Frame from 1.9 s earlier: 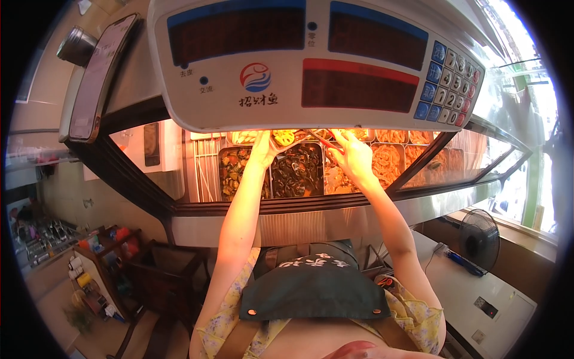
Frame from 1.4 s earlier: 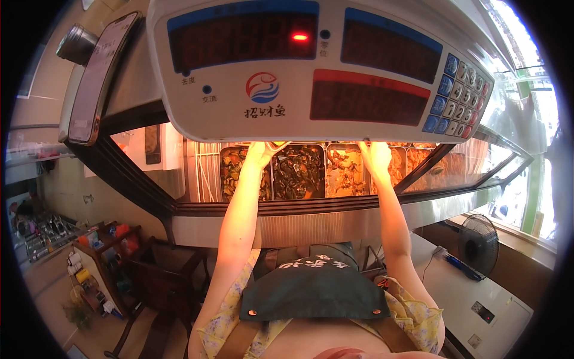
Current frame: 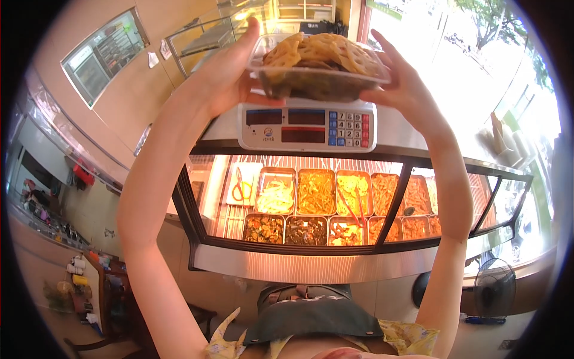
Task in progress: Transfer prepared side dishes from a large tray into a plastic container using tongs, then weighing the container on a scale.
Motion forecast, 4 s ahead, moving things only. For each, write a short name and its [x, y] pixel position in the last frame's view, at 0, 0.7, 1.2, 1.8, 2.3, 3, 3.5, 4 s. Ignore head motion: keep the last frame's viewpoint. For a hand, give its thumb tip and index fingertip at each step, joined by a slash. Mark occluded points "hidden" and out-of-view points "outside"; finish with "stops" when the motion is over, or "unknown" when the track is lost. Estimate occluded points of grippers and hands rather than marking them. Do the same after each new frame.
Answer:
clear plastic food container: [318, 68] [309, 64] [309, 64] [309, 64] [309, 64] [309, 64] [311, 66] [350, 149]
left hand: [255, 20]/[283, 53] [209, 48]/[213, 46] [217, 114]/[215, 109] [221, 111]/[214, 108] [223, 110]/[215, 109] [199, 86]/[192, 87] [284, 44]/[272, 63] [307, 124]/[302, 121]
right hand: [360, 99]/[370, 34] [374, 97]/[386, 71] [346, 156]/[347, 136] [357, 136]/[360, 118] [396, 130]/[397, 118] [412, 106]/[409, 98] [356, 58]/[352, 66] [451, 182]/[446, 154]

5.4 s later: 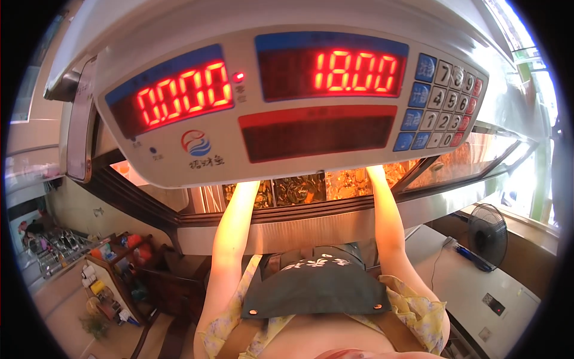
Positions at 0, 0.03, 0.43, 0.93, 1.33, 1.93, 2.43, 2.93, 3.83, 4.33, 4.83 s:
clear plastic food container: hidden hidden [292, 147] [294, 145] [298, 145] [280, 156] [296, 172] [305, 242] stops
red-handled metal tongs: hidden hidden [322, 154] [310, 160] [316, 158] [347, 170] [355, 167] [358, 164] [361, 179] [355, 169] [351, 168]
left hand: [253, 144]/[267, 140] [253, 142]/[267, 138] [274, 131]/[282, 125] [270, 132]/[284, 125] [273, 130]/[286, 124] [263, 133]/[277, 128] [254, 152]/[278, 147] [271, 243]/[283, 223] [234, 229]/[237, 217] [233, 220]/[235, 209] [237, 216]/[238, 205]
right hand: [354, 147]/[364, 137] [355, 150]/[365, 140] [329, 169]/[334, 154] [326, 175]/[329, 160] [338, 174]/[339, 154] [358, 177]/[362, 174] [367, 169]/[369, 170] [369, 159]/[371, 158] [370, 173]/[372, 174] [366, 166]/[369, 168] [361, 167]/[364, 168]

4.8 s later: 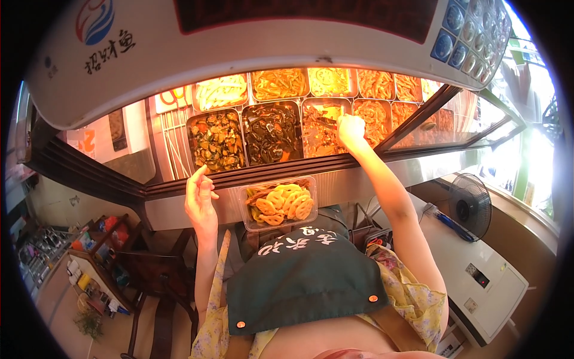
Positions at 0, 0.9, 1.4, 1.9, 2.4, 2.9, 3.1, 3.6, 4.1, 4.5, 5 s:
clear plastic food container: [280, 203] [280, 203] [280, 203] [280, 203] [280, 203] [280, 203] [280, 203] [283, 206] [277, 201] [236, 134] [269, 87]
red-handled metal tongs: [330, 125] [335, 133] [344, 139] [335, 138] [333, 125] [328, 123] [328, 121] [333, 114] [328, 115] [330, 115] [337, 110]
left hand: [205, 181]/[206, 168] [294, 124]/[294, 117] [323, 299]/[337, 306] outside [212, 167]/[205, 166] [210, 157]/[205, 157] [222, 181]/[220, 184] [258, 210]/[246, 212] [236, 205]/[245, 175] [192, 158]/[209, 128] [239, 87]/[241, 78]
right hand: [341, 125]/[344, 126] [370, 159]/[362, 135] [368, 162]/[368, 139] [363, 163]/[363, 139] [357, 141]/[357, 120] [341, 133]/[346, 123] [340, 134]/[347, 122] [344, 123]/[345, 114] [340, 117]/[345, 119] [334, 124]/[343, 122] [353, 120]/[358, 118]

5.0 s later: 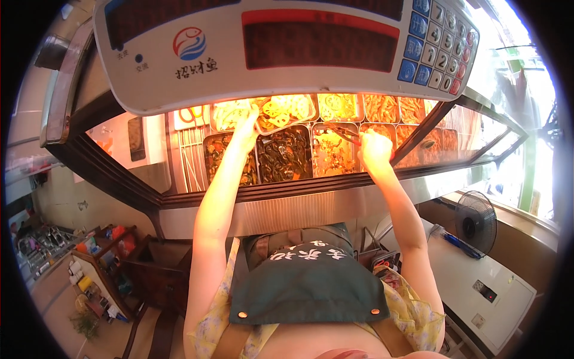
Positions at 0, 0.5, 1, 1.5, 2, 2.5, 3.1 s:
clear plastic food container: [283, 111] [300, 118] [286, 120] [281, 125] [280, 125] [288, 121] [296, 124]
red-handled metal tongs: [345, 134] [311, 128] [348, 119] [347, 122] [350, 139] [335, 128] [312, 125]
left hand: [256, 110]/[258, 102] [275, 113]/[281, 111] [264, 111]/[269, 106] [260, 111]/[267, 108] [257, 111]/[263, 105] [266, 112]/[270, 107] [273, 113]/[281, 108]
right hand: [360, 143]/[364, 141] [341, 140]/[335, 123] [364, 136]/[365, 121] [355, 134]/[356, 135] [350, 146]/[354, 148] [360, 143]/[354, 129] [340, 137]/[331, 119]

